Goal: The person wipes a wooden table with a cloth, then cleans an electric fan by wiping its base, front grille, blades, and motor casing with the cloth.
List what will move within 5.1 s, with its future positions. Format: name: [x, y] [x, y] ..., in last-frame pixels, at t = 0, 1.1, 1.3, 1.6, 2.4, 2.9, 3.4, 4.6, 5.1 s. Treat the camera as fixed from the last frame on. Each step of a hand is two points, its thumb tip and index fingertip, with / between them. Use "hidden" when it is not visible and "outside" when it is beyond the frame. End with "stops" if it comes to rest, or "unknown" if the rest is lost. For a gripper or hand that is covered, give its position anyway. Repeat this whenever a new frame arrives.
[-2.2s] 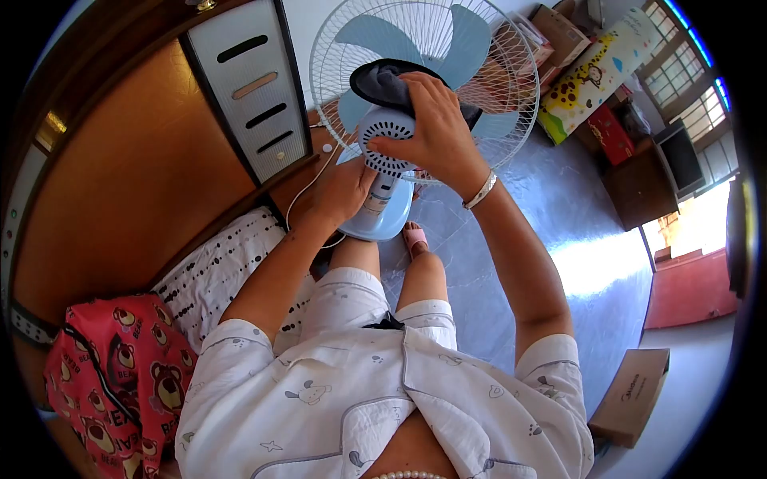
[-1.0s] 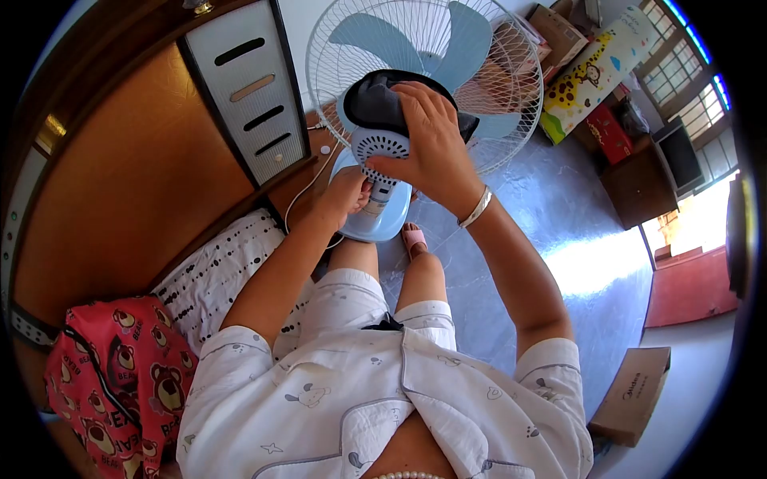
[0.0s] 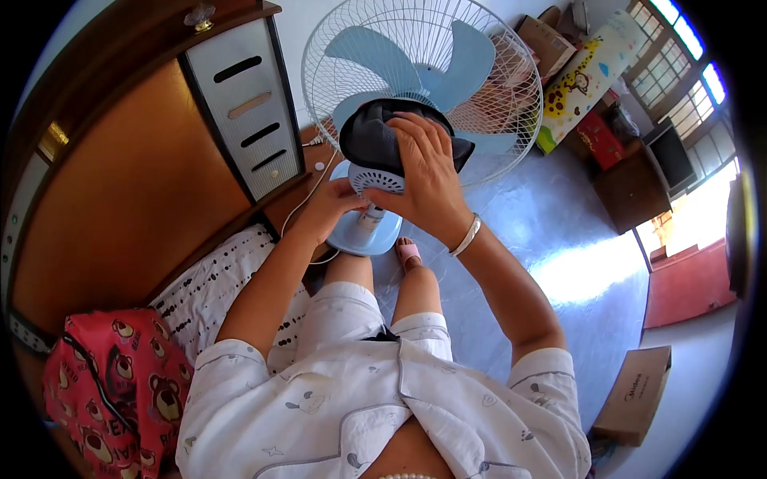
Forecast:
gray and pink cloth: [399, 135] [399, 139] [403, 139] [397, 145] [399, 143] [401, 142] [398, 140] [398, 149] [496, 184]
left hand: [366, 196]/[372, 185] [361, 197]/[363, 181] [359, 186]/[357, 187] [362, 185]/[356, 205] [368, 188]/[366, 199] [362, 198]/[366, 198] [363, 196]/[370, 197] [378, 203]/[374, 174] [381, 204]/[373, 178]
right hand: [377, 187]/[390, 125] [374, 191]/[390, 127] [376, 192]/[394, 130] [371, 199]/[386, 134] [371, 198]/[387, 133] [374, 197]/[390, 131] [371, 197]/[389, 130] [405, 178]/[409, 153] [481, 183]/[503, 163]

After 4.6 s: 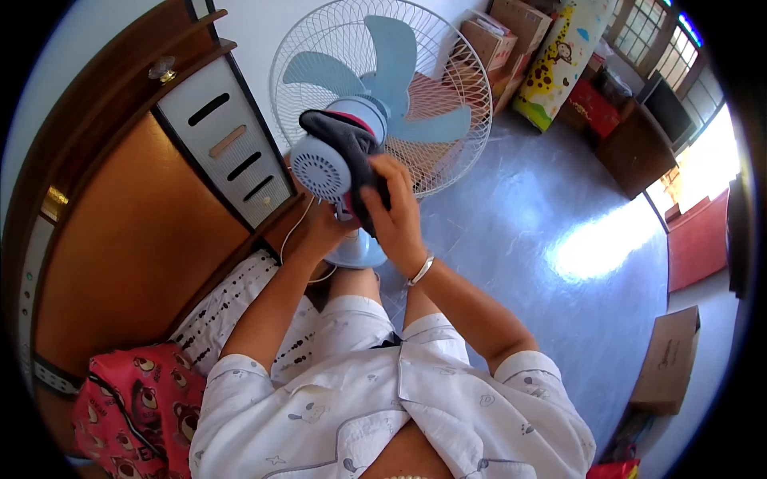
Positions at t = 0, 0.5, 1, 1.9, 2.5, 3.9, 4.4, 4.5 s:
light blue electric fan: [358, 135] [361, 138] [364, 141] [383, 113] [358, 111] [340, 113] stops
gray and pink cloth: [357, 162] [468, 176] [416, 253] [423, 220] [406, 194] [363, 135] stops
left hand: [361, 214]/[353, 187] [364, 215]/[353, 191] [366, 201]/[350, 186] [359, 160]/[356, 142] [331, 151]/[346, 141] [340, 162]/[337, 159] stops
right hand: [370, 188]/[369, 162] [452, 178]/[471, 152] [419, 235]/[422, 218] [424, 206]/[434, 180] [417, 165]/[408, 151] [331, 134]/[333, 82] stops

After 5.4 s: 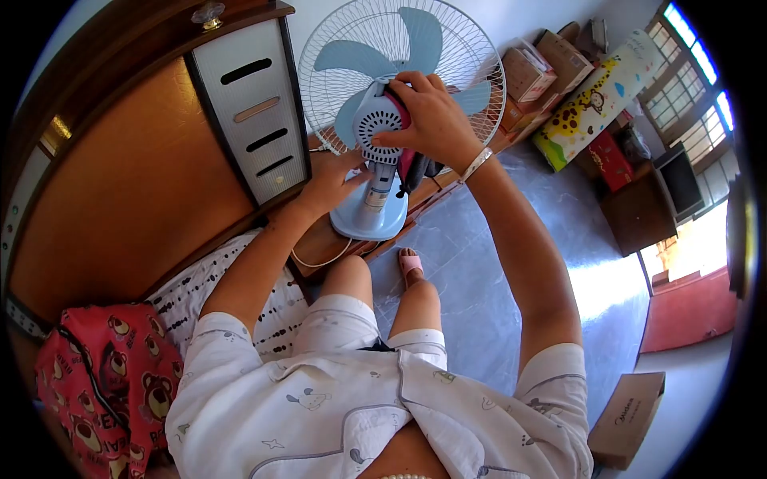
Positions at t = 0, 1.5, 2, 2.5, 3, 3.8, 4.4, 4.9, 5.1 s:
light blue electric fan: [388, 115] [388, 115] [400, 121] [403, 119] [404, 114] [411, 113] [413, 119] [406, 112] [405, 117]
gray and pink cloth: [411, 146] [406, 153] [410, 170] [421, 168] [410, 165] [431, 220] [420, 211] [410, 210] [409, 208]
left hand: [368, 167]/[369, 154] [355, 102]/[379, 113] [364, 103]/[389, 111] [363, 124]/[384, 135] [379, 90]/[405, 106] [388, 117]/[397, 116] [395, 133]/[401, 118] [382, 154]/[387, 114] [355, 143]/[364, 130]
right hand: [380, 135]/[394, 81] [389, 151]/[388, 97] [395, 157]/[400, 103] [405, 149]/[414, 95] [396, 158]/[401, 104] [438, 126]/[406, 155] [418, 112]/[397, 141] [408, 130]/[394, 142] [419, 127]/[399, 137]

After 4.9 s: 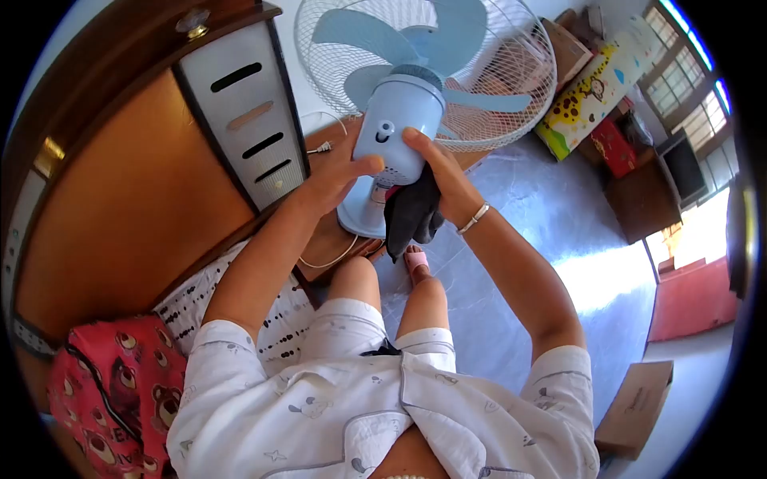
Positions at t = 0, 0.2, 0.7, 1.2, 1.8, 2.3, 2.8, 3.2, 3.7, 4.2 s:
left hand: [381, 158]/[385, 114] [353, 145]/[362, 130] [373, 168]/[384, 159] [380, 152]/[385, 157] [372, 162]/[376, 149] [374, 172]/[377, 155] [377, 160]/[377, 154] [382, 168]/[380, 168] [368, 163]/[377, 147] [378, 156]/[382, 146]
right hand: [407, 130]/[393, 143] [418, 127]/[398, 137] [428, 124]/[409, 134] [433, 136]/[414, 139] [425, 131]/[409, 136] [424, 140]/[407, 144] [423, 139]/[404, 146] [418, 132]/[397, 142] stops

